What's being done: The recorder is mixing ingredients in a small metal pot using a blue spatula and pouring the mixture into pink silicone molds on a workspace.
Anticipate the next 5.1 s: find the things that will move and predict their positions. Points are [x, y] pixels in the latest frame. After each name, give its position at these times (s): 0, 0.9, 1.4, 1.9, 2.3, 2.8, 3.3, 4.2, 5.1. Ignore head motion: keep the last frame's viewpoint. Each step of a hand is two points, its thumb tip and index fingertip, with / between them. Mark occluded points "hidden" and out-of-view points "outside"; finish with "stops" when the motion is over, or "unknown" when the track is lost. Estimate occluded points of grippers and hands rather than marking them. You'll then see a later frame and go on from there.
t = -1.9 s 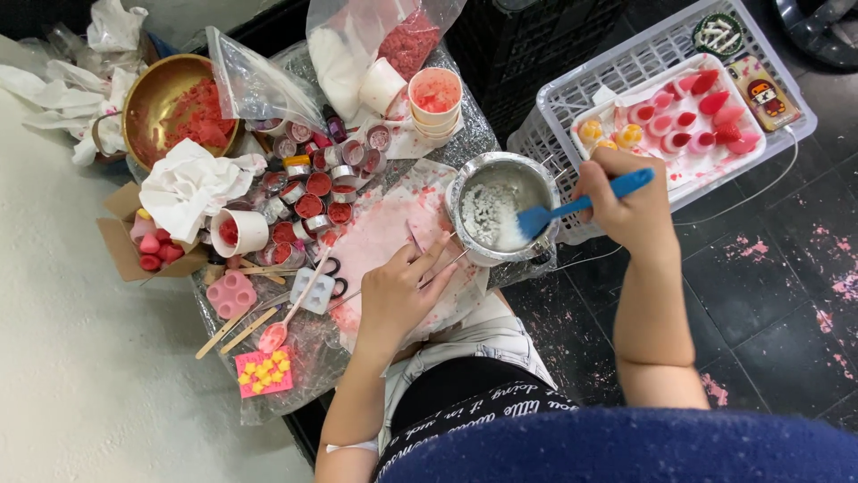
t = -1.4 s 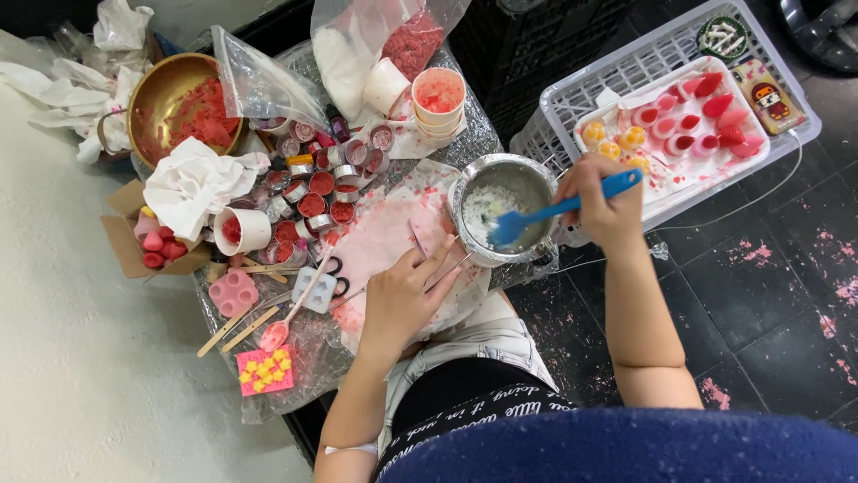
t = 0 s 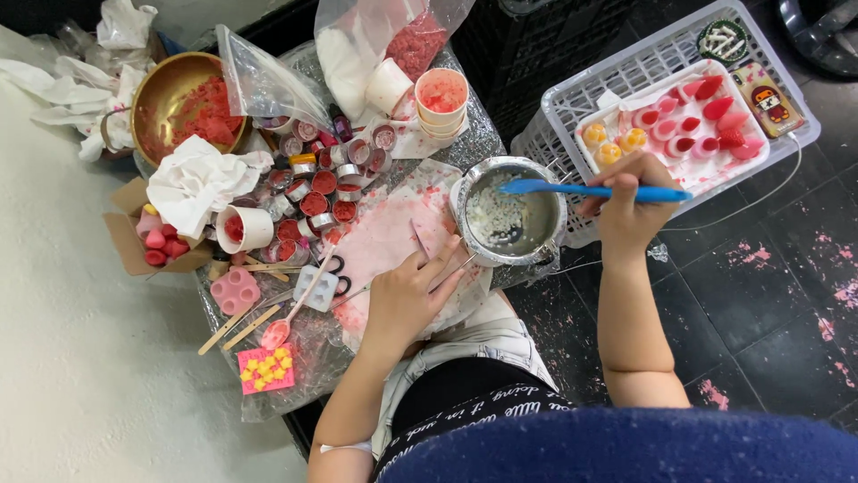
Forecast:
blue spatula: [590, 190] [543, 192] [582, 201] [561, 201] [587, 193] [600, 206] [578, 207] [566, 202] [603, 188]
left hand: [460, 275]/[456, 238] [461, 276]/[459, 238] [461, 275]/[458, 237] [462, 276]/[460, 238] [461, 275]/[459, 237] [462, 277]/[458, 238] [464, 277]/[459, 237] [472, 278]/[450, 226] [439, 318]/[424, 268]
right hand: [618, 178]/[597, 188] [536, 194]/[544, 189] [588, 163]/[586, 189] [568, 183]/[568, 196] [604, 160]/[596, 183] [632, 176]/[611, 195] [611, 175]/[596, 196] [631, 169]/[604, 191] [677, 159]/[647, 180]

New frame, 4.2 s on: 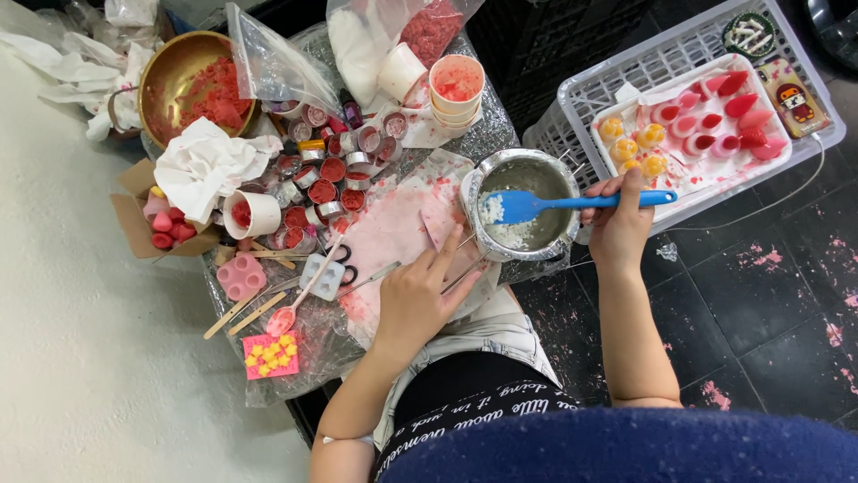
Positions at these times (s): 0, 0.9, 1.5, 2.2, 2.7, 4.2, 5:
blue spatula: [574, 203] [611, 190] [606, 186] [599, 186] [605, 190] [599, 185] [604, 192]
small round pink silicone mold: [157, 204] [157, 204] [157, 204] [157, 204] [157, 204] [157, 204] [158, 183]
left hand: [477, 275]/[458, 222] [442, 314]/[429, 263] [398, 286]/[372, 246] [273, 283]/[214, 270] [284, 279]/[227, 271] [166, 246]/[139, 241] [157, 192]/[137, 197]
right hand: [642, 172]/[612, 192] [689, 164]/[657, 184] [684, 161]/[653, 181] [676, 164]/[648, 185] [682, 165]/[653, 185] [672, 162]/[646, 181] [678, 168]/[651, 185]

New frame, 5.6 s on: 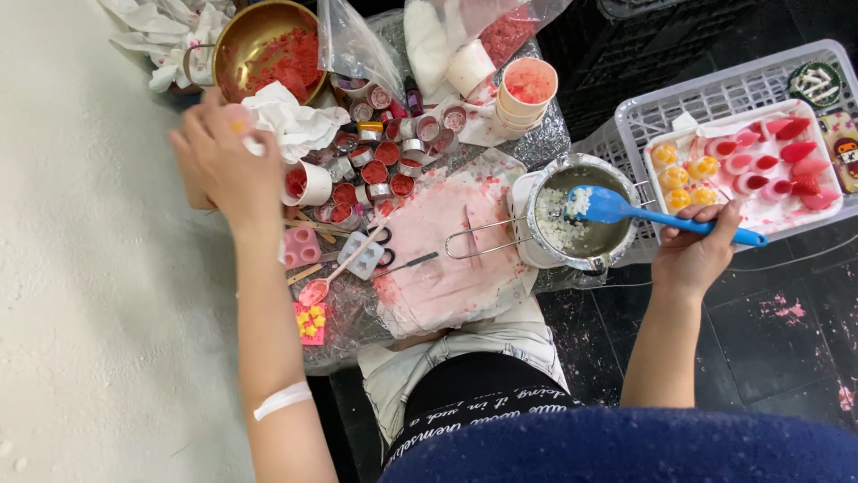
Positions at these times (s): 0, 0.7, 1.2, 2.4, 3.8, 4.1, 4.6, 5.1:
blue spatula: [661, 219] [660, 220] [659, 219] [673, 220] [705, 249] [709, 255] [680, 234] [638, 210]
small round pink silicone mold: [237, 123] [390, 182] [187, 147] [467, 208] [581, 208] [577, 210] [560, 204] [548, 182]
left hand: [250, 141]/[220, 103] [396, 197]/[375, 154] [210, 156]/[186, 136] [470, 231]/[462, 188] [585, 235]/[590, 195] [579, 228]/[593, 191] [562, 224]/[571, 174] [557, 210]/[553, 157]
right hand: [743, 207]/[709, 220] [742, 207]/[708, 221] [745, 206]/[711, 224] [761, 211]/[725, 223] [797, 275]/[752, 262] [801, 286]/[757, 270] [731, 217]/[705, 226] [684, 179]/[660, 201]

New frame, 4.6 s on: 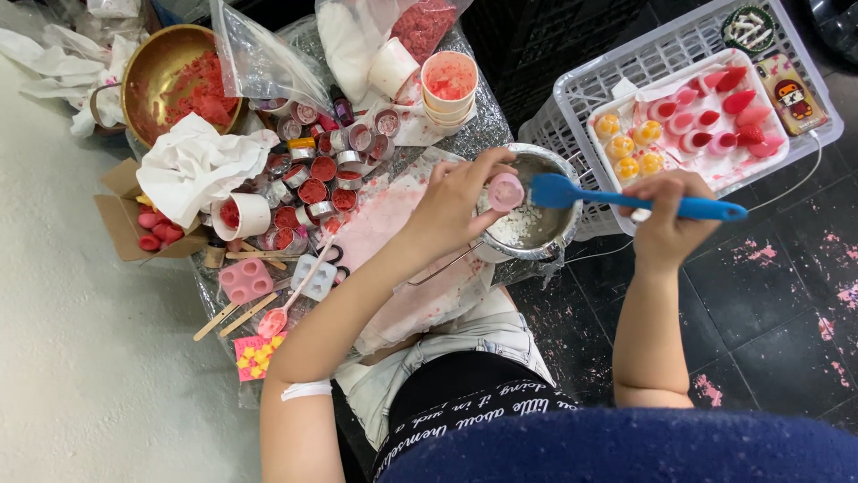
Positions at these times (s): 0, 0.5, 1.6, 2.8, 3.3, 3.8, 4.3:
blue spatula: [630, 201] [587, 182] [634, 186] [655, 225] [665, 218] [615, 219] [585, 198]
small round pink silicone mold: [504, 192] [488, 171] [491, 184] [524, 195] [518, 196] [475, 178] [475, 178]
left hand: [510, 212]/[508, 159] [501, 198]/[488, 144] [498, 205]/[490, 149] [529, 220]/[532, 170] [519, 217]/[528, 169] [491, 204]/[480, 157] [490, 203]/[479, 159]
right hand: [675, 177]/[653, 189] [625, 144]/[607, 169] [711, 155]/[678, 179] [724, 254]/[689, 236] [763, 238]/[722, 228] [661, 193]/[634, 209] [635, 169]/[606, 188]

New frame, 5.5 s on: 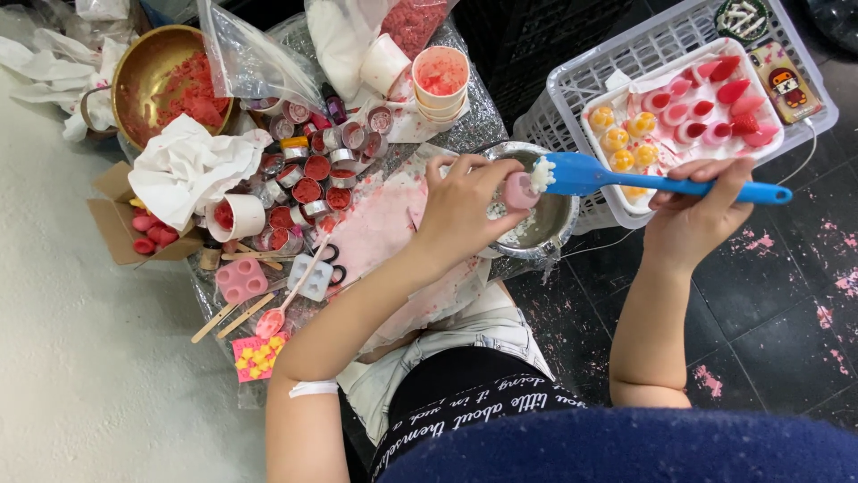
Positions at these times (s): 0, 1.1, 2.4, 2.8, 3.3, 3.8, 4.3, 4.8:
blue spatula: [657, 182] [646, 229] [644, 234] [647, 204] [596, 199] [623, 207] [612, 217] [582, 219]
small round pink silicone mold: [519, 190] [528, 183] [524, 185] [505, 192] [352, 188] [362, 211] [416, 152] [410, 149]
left hand: [525, 215]/[519, 172] [537, 214]/[528, 159] [530, 213]/[520, 167] [510, 214]/[509, 169] [370, 207]/[347, 168] [368, 224]/[358, 194] [417, 167]/[407, 134] [406, 211]/[408, 196]
right hand: [754, 168]/[701, 183] [714, 285]/[679, 252] [707, 287]/[678, 254] [736, 213]/[695, 208] [628, 194]/[613, 193] [681, 187]/[646, 206] [671, 197]/[636, 212] [616, 196]/[600, 208]

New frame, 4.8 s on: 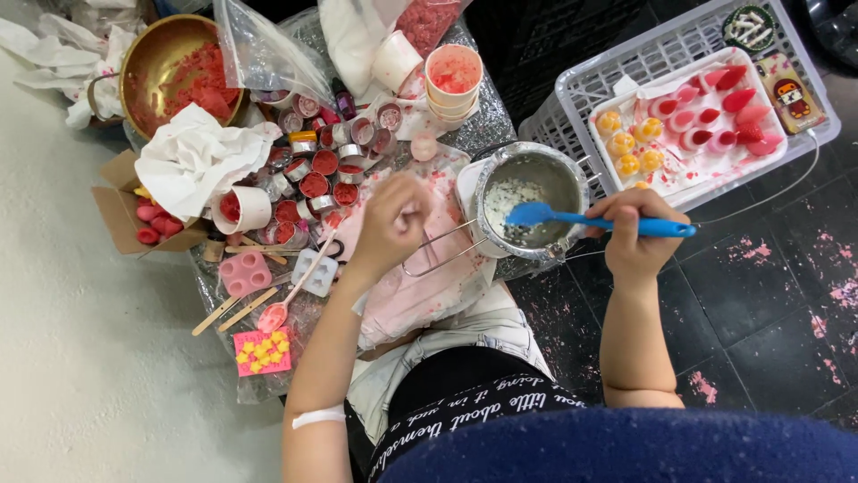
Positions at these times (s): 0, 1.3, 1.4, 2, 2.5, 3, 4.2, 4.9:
blue spatula: [598, 223] [585, 193] [569, 201] [576, 198] [588, 197] [562, 183] [565, 192] [581, 203]
left hand: [421, 209]/[424, 193] [466, 258]/[454, 227] [465, 259]/[454, 227] [473, 265]/[461, 236] [473, 265]/[463, 232] stops
right hand: [633, 200]/[615, 212] [589, 187]/[584, 191] [562, 218]/[568, 204] [623, 186]/[597, 194] [597, 172]/[594, 187] [560, 186]/[555, 177] [561, 178]/[564, 183] [577, 182]/[585, 191]

